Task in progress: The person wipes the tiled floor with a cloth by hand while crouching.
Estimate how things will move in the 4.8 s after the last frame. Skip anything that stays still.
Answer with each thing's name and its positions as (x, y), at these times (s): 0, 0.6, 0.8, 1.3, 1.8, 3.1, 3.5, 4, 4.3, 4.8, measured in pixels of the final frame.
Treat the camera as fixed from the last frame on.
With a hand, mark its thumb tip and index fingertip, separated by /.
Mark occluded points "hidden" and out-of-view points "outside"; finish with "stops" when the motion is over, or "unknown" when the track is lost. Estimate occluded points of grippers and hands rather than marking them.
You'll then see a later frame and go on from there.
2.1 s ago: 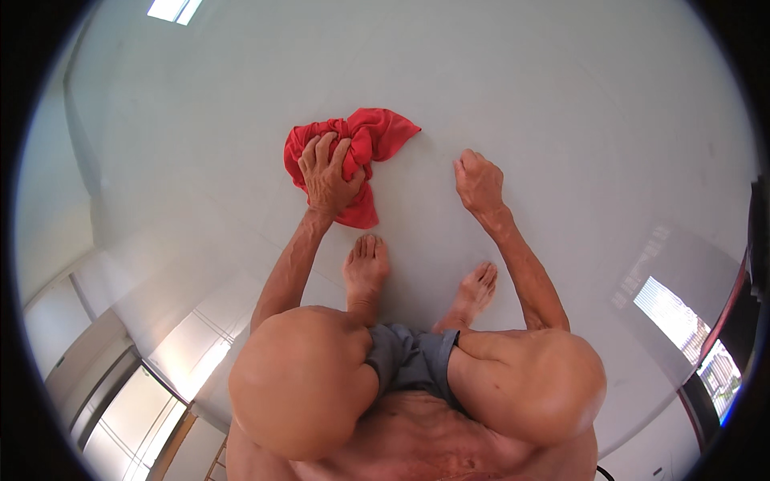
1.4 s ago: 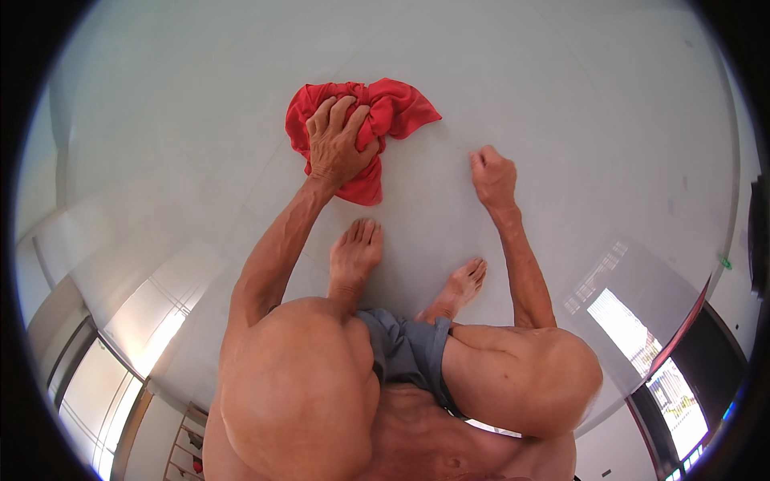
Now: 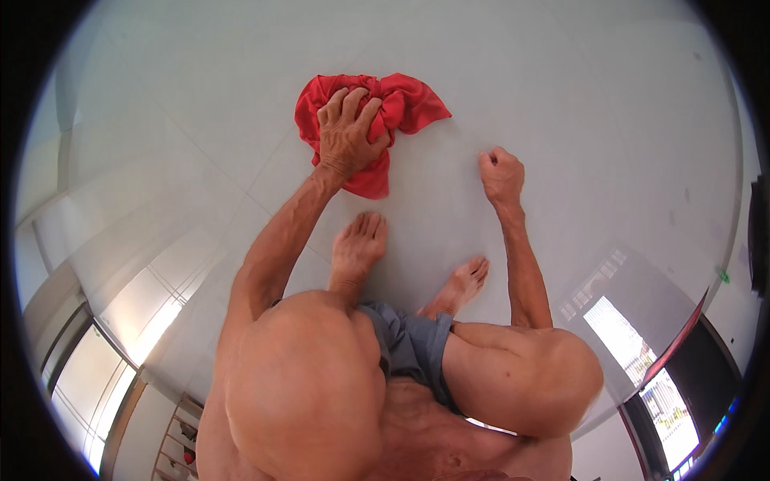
right hand: (482, 149)/(488, 161) (478, 153)/(483, 166) (476, 154)/(482, 167) (477, 154)/(481, 166) (477, 156)/(481, 168) (474, 158)/(479, 171) (475, 158)/(481, 172) (484, 162)/(484, 177) (482, 160)/(484, 176) (471, 150)/(476, 164)

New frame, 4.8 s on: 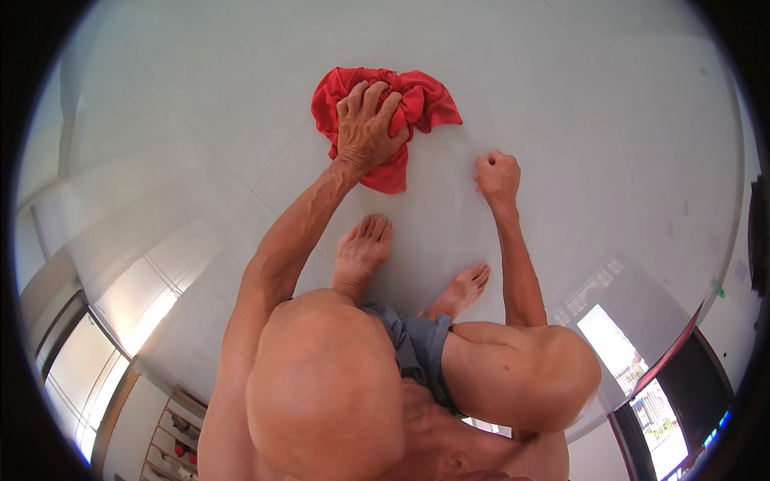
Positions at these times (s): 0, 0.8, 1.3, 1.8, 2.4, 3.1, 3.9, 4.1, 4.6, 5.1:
red cloth: (379, 119) (372, 121) (438, 159) (463, 176) (492, 153) (530, 60) (463, 52) stops
left hand: (400, 122)/(400, 90) (396, 122)/(395, 90) (445, 178)/(465, 154) (456, 207)/(491, 197) (482, 163)/(503, 174) (531, 66)/(548, 56) (475, 60)/(476, 36) stops
right hand: (480, 151)/(484, 164) (488, 155)/(491, 168) (466, 174)/(482, 157) (476, 205)/(501, 192) (480, 198)/(501, 184) (528, 163)/(547, 156) (554, 185)/(557, 191) (558, 184)/(560, 193) (566, 179)/(568, 188) (567, 177)/(568, 187)

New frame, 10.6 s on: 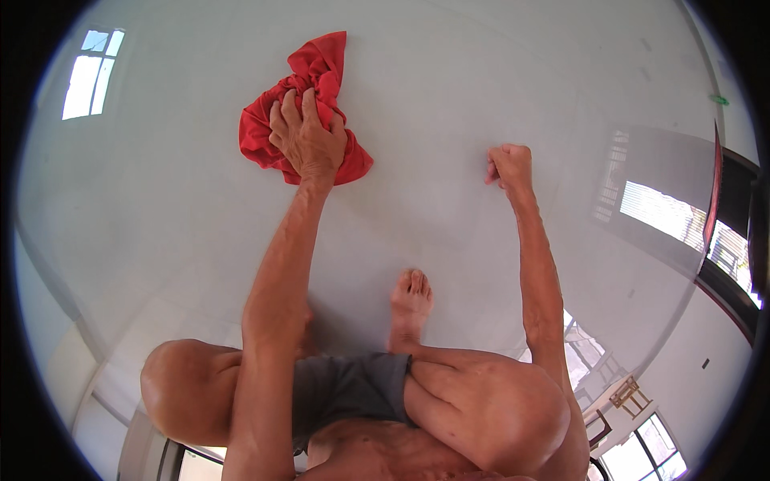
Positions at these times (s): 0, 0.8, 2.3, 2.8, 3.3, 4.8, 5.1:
right hand: (494, 153)/(497, 162) (493, 152)/(496, 161) (494, 153)/(496, 162) (495, 132)/(497, 143) stops

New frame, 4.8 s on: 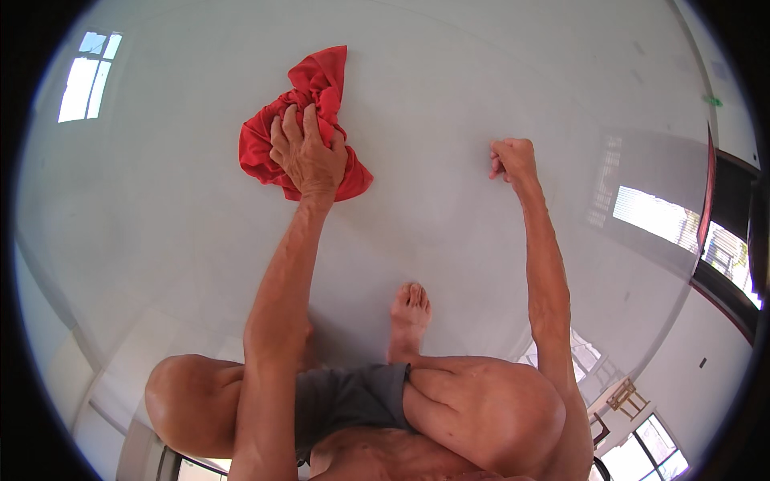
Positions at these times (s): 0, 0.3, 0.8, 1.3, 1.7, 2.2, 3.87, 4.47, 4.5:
right hand: (494, 142)/(496, 152) (494, 140)/(495, 151) (502, 126)/(507, 139) (510, 126)/(509, 135) (508, 125)/(514, 138) (508, 122)/(515, 133) (513, 102)/(519, 113) (512, 105)/(516, 114) (508, 105)/(512, 114)

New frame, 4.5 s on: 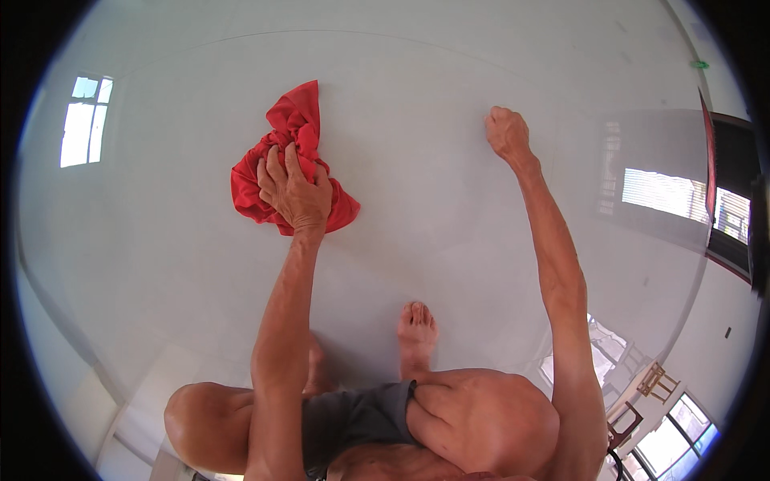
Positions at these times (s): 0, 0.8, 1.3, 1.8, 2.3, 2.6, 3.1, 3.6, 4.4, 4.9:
red cloth: (291, 167) (393, 217) (431, 197) (435, 188) (439, 152) (420, 214) (445, 128) (389, 247) (424, 210) (500, 269)
left hand: (314, 162)/(294, 140) (406, 221)/(403, 192) (450, 224)/(465, 193) (461, 184)/(474, 159) (465, 164)/(472, 145) (450, 204)/(461, 182) (464, 137)/(475, 122) (400, 267)/(410, 242) (443, 215)/(453, 189) (505, 284)/(522, 275)
right hand: (493, 112)/(499, 120) (455, 220)/(465, 205) (470, 191)/(473, 186) (476, 155)/(478, 151) (476, 139)/(478, 139) (465, 183)/(467, 175) (475, 119)/(476, 121) (412, 241)/(418, 235) (457, 191)/(461, 189) (523, 275)/(519, 280)

